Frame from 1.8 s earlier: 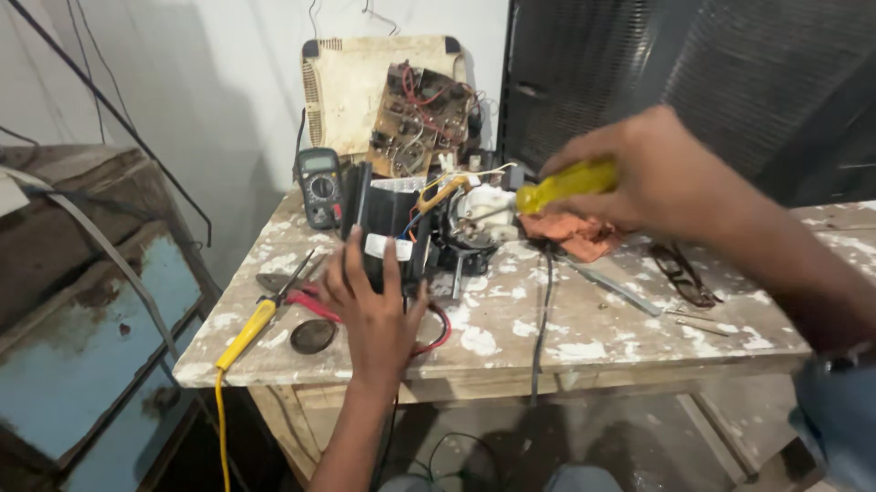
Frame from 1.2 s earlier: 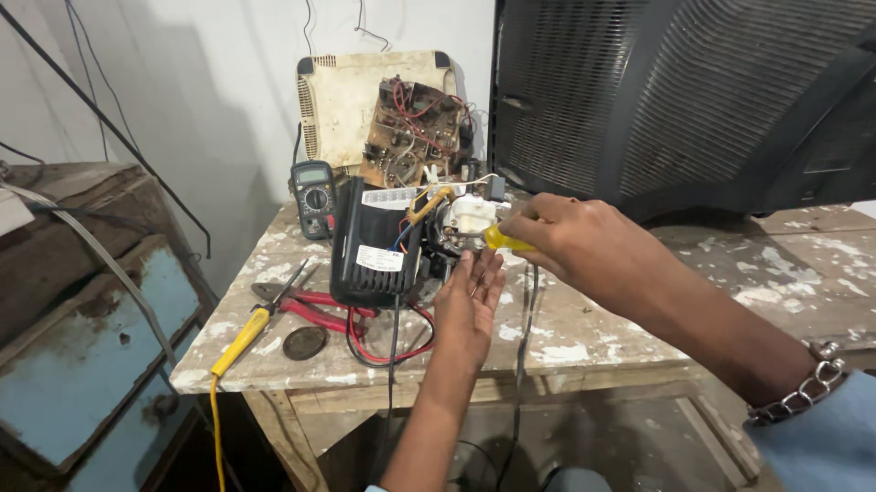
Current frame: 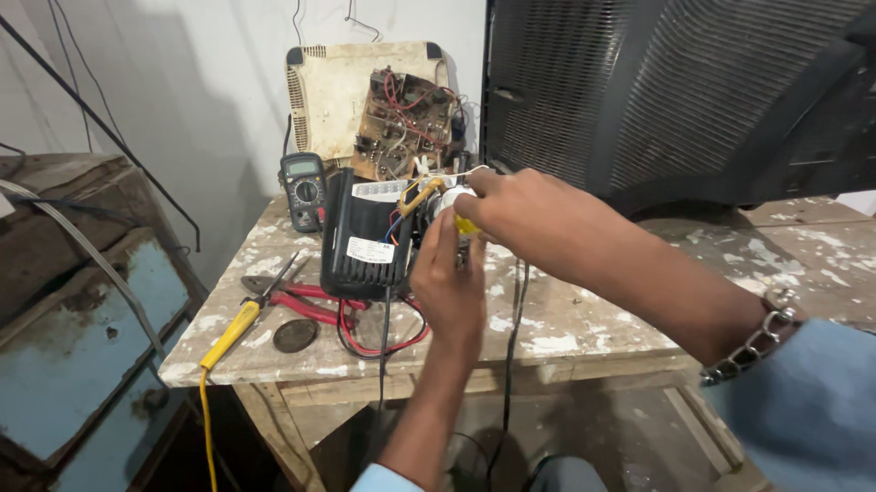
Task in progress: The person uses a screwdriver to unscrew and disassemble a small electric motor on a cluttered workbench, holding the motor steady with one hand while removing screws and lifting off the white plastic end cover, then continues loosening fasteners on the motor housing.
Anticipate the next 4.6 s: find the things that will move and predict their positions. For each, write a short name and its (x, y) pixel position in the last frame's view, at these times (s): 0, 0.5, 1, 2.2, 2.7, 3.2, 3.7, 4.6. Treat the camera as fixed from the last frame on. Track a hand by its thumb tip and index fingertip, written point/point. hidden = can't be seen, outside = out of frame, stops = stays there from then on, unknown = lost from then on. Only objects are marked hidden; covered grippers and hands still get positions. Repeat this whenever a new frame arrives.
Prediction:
yellow-handled screwdriver: (467, 223) (480, 203) (504, 194) (505, 208) (502, 197) (505, 206) (506, 204) outside
left hand: (481, 237)/(456, 211) (477, 227)/(480, 190) (516, 214)/(519, 192) (526, 225)/(522, 169) (510, 213)/(508, 162) (507, 226)/(504, 178) (519, 220)/(527, 189) (483, 241)/(503, 220)
right hand: (494, 232)/(467, 206) (533, 208)/(504, 178) (566, 223)/(526, 162) (540, 226)/(553, 192) (559, 201)/(530, 169) (545, 208)/(537, 179) (547, 222)/(548, 188) (520, 268)/(514, 252)

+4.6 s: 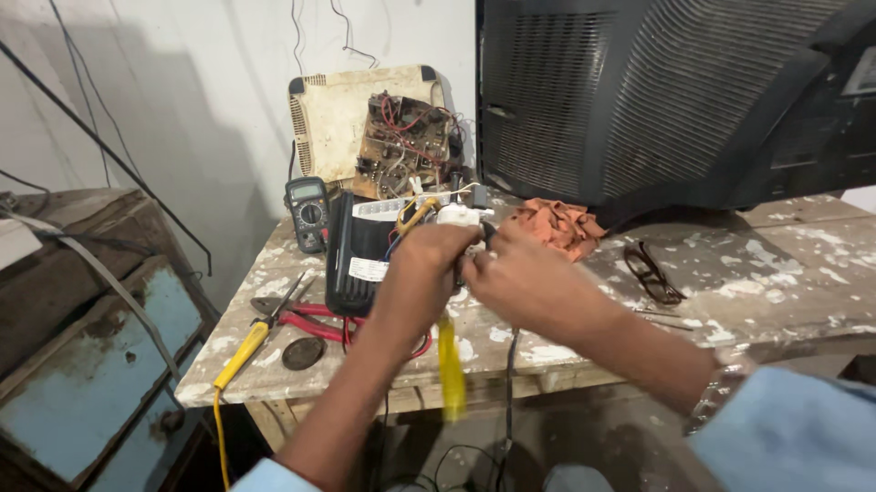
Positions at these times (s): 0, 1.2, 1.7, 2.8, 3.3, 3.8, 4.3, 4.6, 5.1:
yellow-handled screwdriver: (450, 362) (450, 362) (450, 362) (450, 362) (450, 362) (450, 362) outside outside outside
left hand: (452, 252)/(470, 230) (488, 399)/(493, 372) (522, 469)/(520, 450) outside outside outside outside outside outside
right hand: (491, 277)/(484, 261) (516, 385)/(519, 374) (547, 460)/(552, 449) (678, 457)/(685, 449) (674, 488)/(680, 482) outside outside outside/(666, 490) outside

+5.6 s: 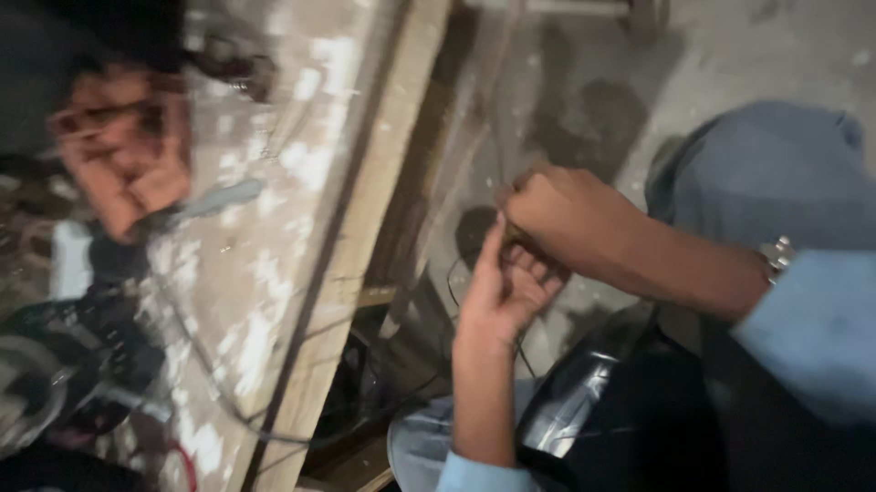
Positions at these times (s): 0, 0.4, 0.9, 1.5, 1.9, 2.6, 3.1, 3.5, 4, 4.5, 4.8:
yellow-handled screwdriver: (512, 230) (549, 226) (378, 176) (269, 189) (226, 196) (207, 204) (191, 216) (148, 247) (151, 242) (167, 259) (153, 256)
left hand: (500, 218)/(533, 220) (490, 325)/(570, 336) outside/(237, 491) outside/(209, 467) (198, 425)/(184, 402) (234, 422)/(218, 405) outside outside outside outside outside
right hand: (517, 232)/(508, 210) (602, 336)/(563, 278) outside (172, 477)/(58, 489) (102, 476)/outside outside outside outside outside outside outside

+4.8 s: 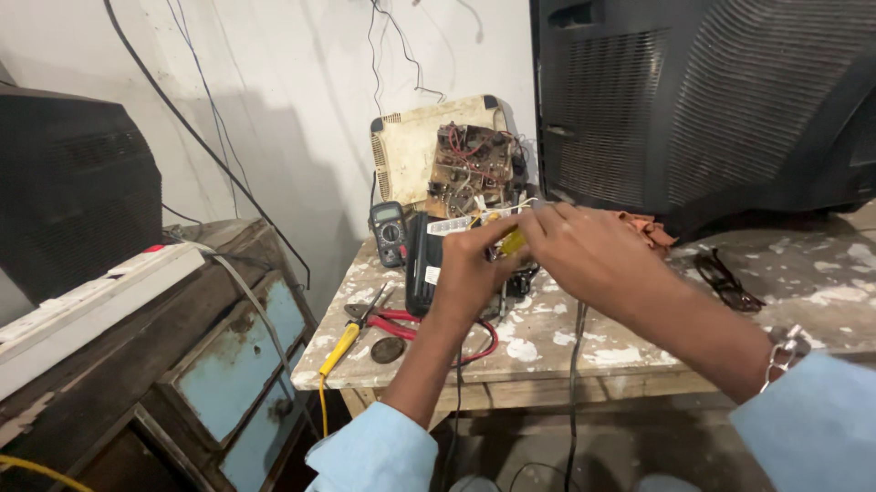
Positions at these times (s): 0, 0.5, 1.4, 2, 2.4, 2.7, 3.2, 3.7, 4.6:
yellow-handled screwdriver: (512, 242) (517, 230) (510, 238) (518, 239) (509, 241) (517, 248) (531, 251) (526, 245) (513, 232)
left hand: (532, 249)/(528, 206) (534, 240)/(534, 203) (526, 242)/(526, 209) (533, 250)/(535, 208) (528, 249)/(517, 214) (530, 254)/(536, 220) (532, 260)/(535, 231) (529, 264)/(535, 238) (532, 245)/(536, 200)
right hand: (539, 244)/(542, 216) (560, 238)/(536, 206) (537, 241)/(534, 208) (530, 247)/(544, 213) (524, 245)/(538, 222) (558, 255)/(532, 216) (552, 260)/(540, 223) (543, 263)/(541, 231) (541, 235)/(537, 211)

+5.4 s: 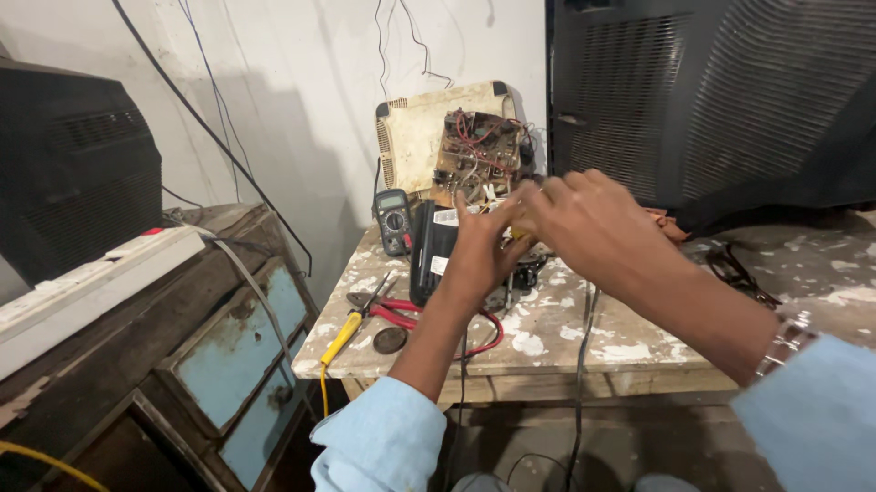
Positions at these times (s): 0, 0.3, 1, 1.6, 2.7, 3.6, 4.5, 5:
yellow-handled screwdriver: (520, 230) (526, 225) (522, 216) (531, 212) (523, 218) (527, 220) (525, 226) (524, 218)
left hand: (550, 232)/(554, 197) (545, 242)/(536, 199) (540, 225)/(530, 186) (565, 222)/(554, 175) (546, 227)/(542, 190) (561, 218)/(554, 166) (551, 223)/(552, 184) (553, 225)/(546, 184)
right hand: (540, 223)/(535, 190) (533, 225)/(563, 204) (542, 214)/(537, 189) (549, 216)/(567, 193) (539, 220)/(545, 193) (563, 216)/(548, 185) (544, 216)/(558, 199) (536, 227)/(566, 206)

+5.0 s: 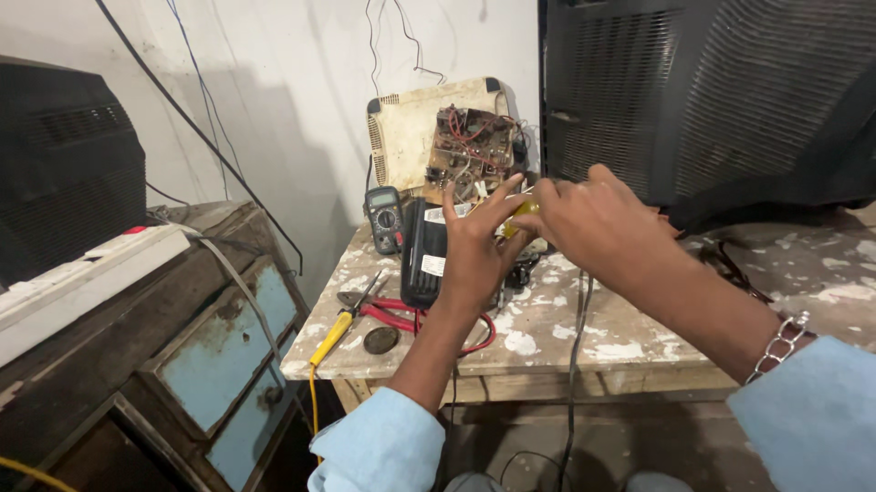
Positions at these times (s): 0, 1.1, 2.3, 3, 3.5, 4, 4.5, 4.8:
yellow-handled screwdriver: (519, 217) (523, 218) (524, 226) (518, 218) (538, 228) (529, 241) (529, 230) (529, 229)
left hand: (547, 224)/(541, 183) (531, 248)/(540, 207) (504, 240)/(526, 215) (498, 223)/(516, 193) (501, 234)/(522, 205) (488, 233)/(504, 205) (522, 260)/(532, 219) (525, 257)/(538, 226)
right hand: (530, 227)/(560, 205) (562, 233)/(552, 200) (546, 260)/(576, 225) (539, 236)/(552, 200) (544, 234)/(588, 215) (527, 253)/(580, 246) (518, 235)/(566, 234) (525, 232)/(566, 224)

